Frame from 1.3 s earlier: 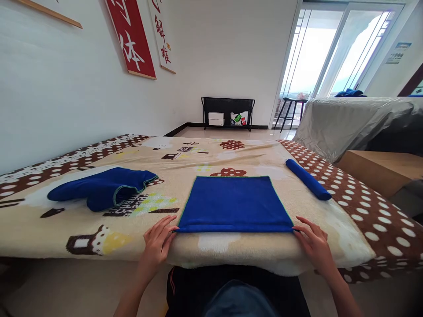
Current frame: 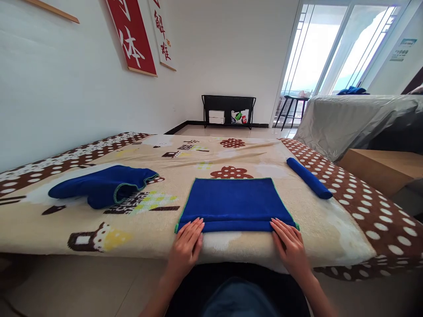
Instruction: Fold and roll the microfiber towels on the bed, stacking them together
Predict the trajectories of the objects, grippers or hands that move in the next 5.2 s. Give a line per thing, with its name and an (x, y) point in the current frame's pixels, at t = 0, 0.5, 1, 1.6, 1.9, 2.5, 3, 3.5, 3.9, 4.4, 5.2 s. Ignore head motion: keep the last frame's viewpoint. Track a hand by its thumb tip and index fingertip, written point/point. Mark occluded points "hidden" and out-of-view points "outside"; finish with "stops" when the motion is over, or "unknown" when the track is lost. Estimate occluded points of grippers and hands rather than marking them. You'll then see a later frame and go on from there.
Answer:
left hand: (200, 238)/(208, 224) (237, 237)/(244, 223) (183, 232)/(189, 218) (178, 233)/(184, 224) (175, 230)/(181, 224) (193, 225)/(198, 217) (210, 229)/(216, 217) (213, 231)/(220, 218) (226, 225)/(228, 214) (181, 232)/(188, 217) (177, 227)/(185, 220)
right hand: (275, 236)/(269, 223) (247, 235)/(240, 222) (285, 231)/(284, 218) (293, 232)/(290, 223) (297, 231)/(293, 225) (281, 225)/(275, 218) (257, 229)/(254, 217) (265, 228)/(260, 217) (249, 226)/(247, 213) (290, 232)/(287, 217) (296, 228)/(291, 221)

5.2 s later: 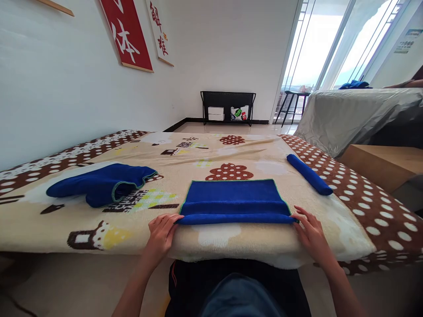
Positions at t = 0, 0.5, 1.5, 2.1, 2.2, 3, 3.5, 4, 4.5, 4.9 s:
blue microfiber towel with green trim: (235, 203) (235, 211) (234, 208) (234, 206) (234, 206) (235, 209) (235, 208) (233, 214) stops
left hand: (176, 225)/(184, 218) (173, 228)/(180, 220) (195, 226)/(199, 215) (236, 228)/(239, 214) (232, 226)/(235, 213) (178, 234)/(186, 220) (179, 227)/(187, 216) (174, 229)/(181, 221) (226, 228)/(236, 215) (207, 225)/(210, 214)
right hand: (296, 225)/(291, 218) (297, 224)/(293, 224) (273, 226)/(271, 213) (239, 226)/(236, 213) (240, 225)/(238, 212) (292, 231)/(286, 220) (291, 224)/(286, 215) (295, 226)/(289, 222) (250, 226)/(239, 215) (261, 222)/(259, 210)

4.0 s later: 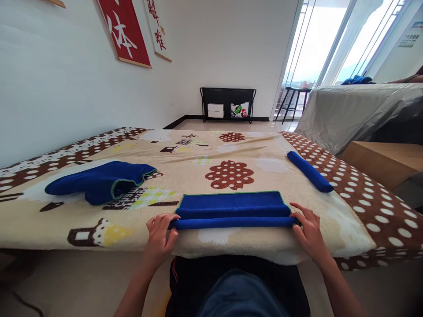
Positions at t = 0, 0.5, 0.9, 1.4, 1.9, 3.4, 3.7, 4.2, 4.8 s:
left hand: (174, 226)/(181, 219) (226, 225)/(236, 213) (206, 222)/(210, 211) (224, 219)/(228, 210) (197, 216)/(199, 208) (176, 226)/(183, 216) (175, 226)/(185, 214) (173, 225)/(181, 217) (175, 218)/(183, 209)
right hand: (295, 223)/(289, 219) (250, 223)/(239, 212) (261, 219)/(259, 207) (250, 217)/(248, 209) (268, 213)/(268, 205) (287, 220)/(281, 210) (289, 222)/(280, 210) (291, 222)/(283, 215) (289, 216)/(282, 206)

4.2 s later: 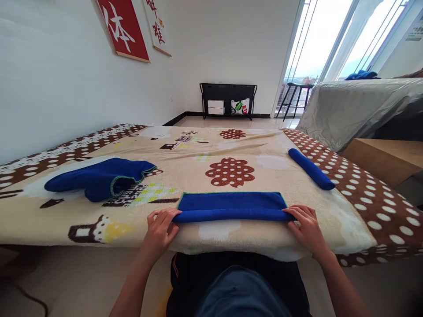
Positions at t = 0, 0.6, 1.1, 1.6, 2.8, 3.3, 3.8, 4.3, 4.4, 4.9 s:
left hand: (173, 222)/(181, 215) (175, 215)/(183, 206) (225, 222)/(235, 207) (219, 221)/(227, 209) (174, 219)/(176, 205) (197, 208)/(205, 196) (219, 211)/(224, 199) (186, 214)/(188, 201) stops
right hand: (292, 220)/(283, 213) (290, 214)/(283, 203) (255, 221)/(246, 205) (259, 220)/(251, 207) (289, 215)/(285, 205) (269, 208)/(261, 197) (251, 210)/(247, 197) (279, 212)/(274, 200) (279, 212)/(275, 200) (283, 207)/(283, 196)

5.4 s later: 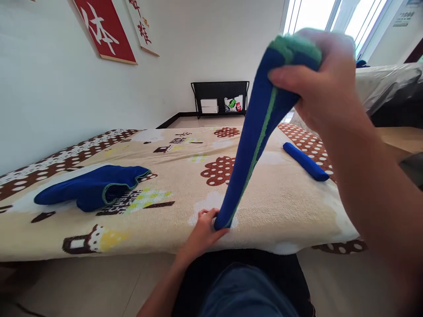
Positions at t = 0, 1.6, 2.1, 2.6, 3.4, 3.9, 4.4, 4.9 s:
blue microfiber towel with green trim: (256, 132) hidden hidden hidden (290, 158) stops
blue microfiber towel with green trim: (98, 183) (98, 183) (98, 183) (98, 183) (92, 179) (102, 181) (99, 173) (99, 170)
left hand: (227, 229)/(223, 218) (243, 223)/(242, 209) (242, 224)/(243, 212) (240, 223)/(242, 217) (124, 186)/(109, 185) (107, 186)/(100, 190) (74, 153)/(67, 155) (71, 136)/(60, 140)

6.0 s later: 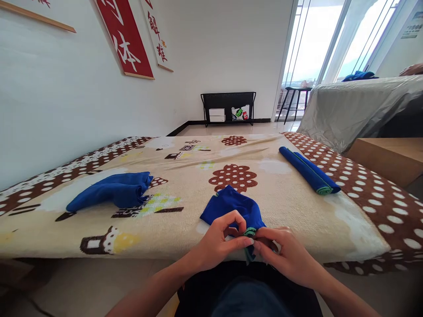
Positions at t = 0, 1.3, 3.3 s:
blue microfiber towel with green trim: (233, 209) (231, 210) (238, 171)
left hand: (255, 242)/(244, 236) (245, 233)/(239, 234) (158, 162)/(154, 165)
right hand: (253, 243)/(259, 256) (256, 235)/(258, 241) (326, 164)/(329, 163)

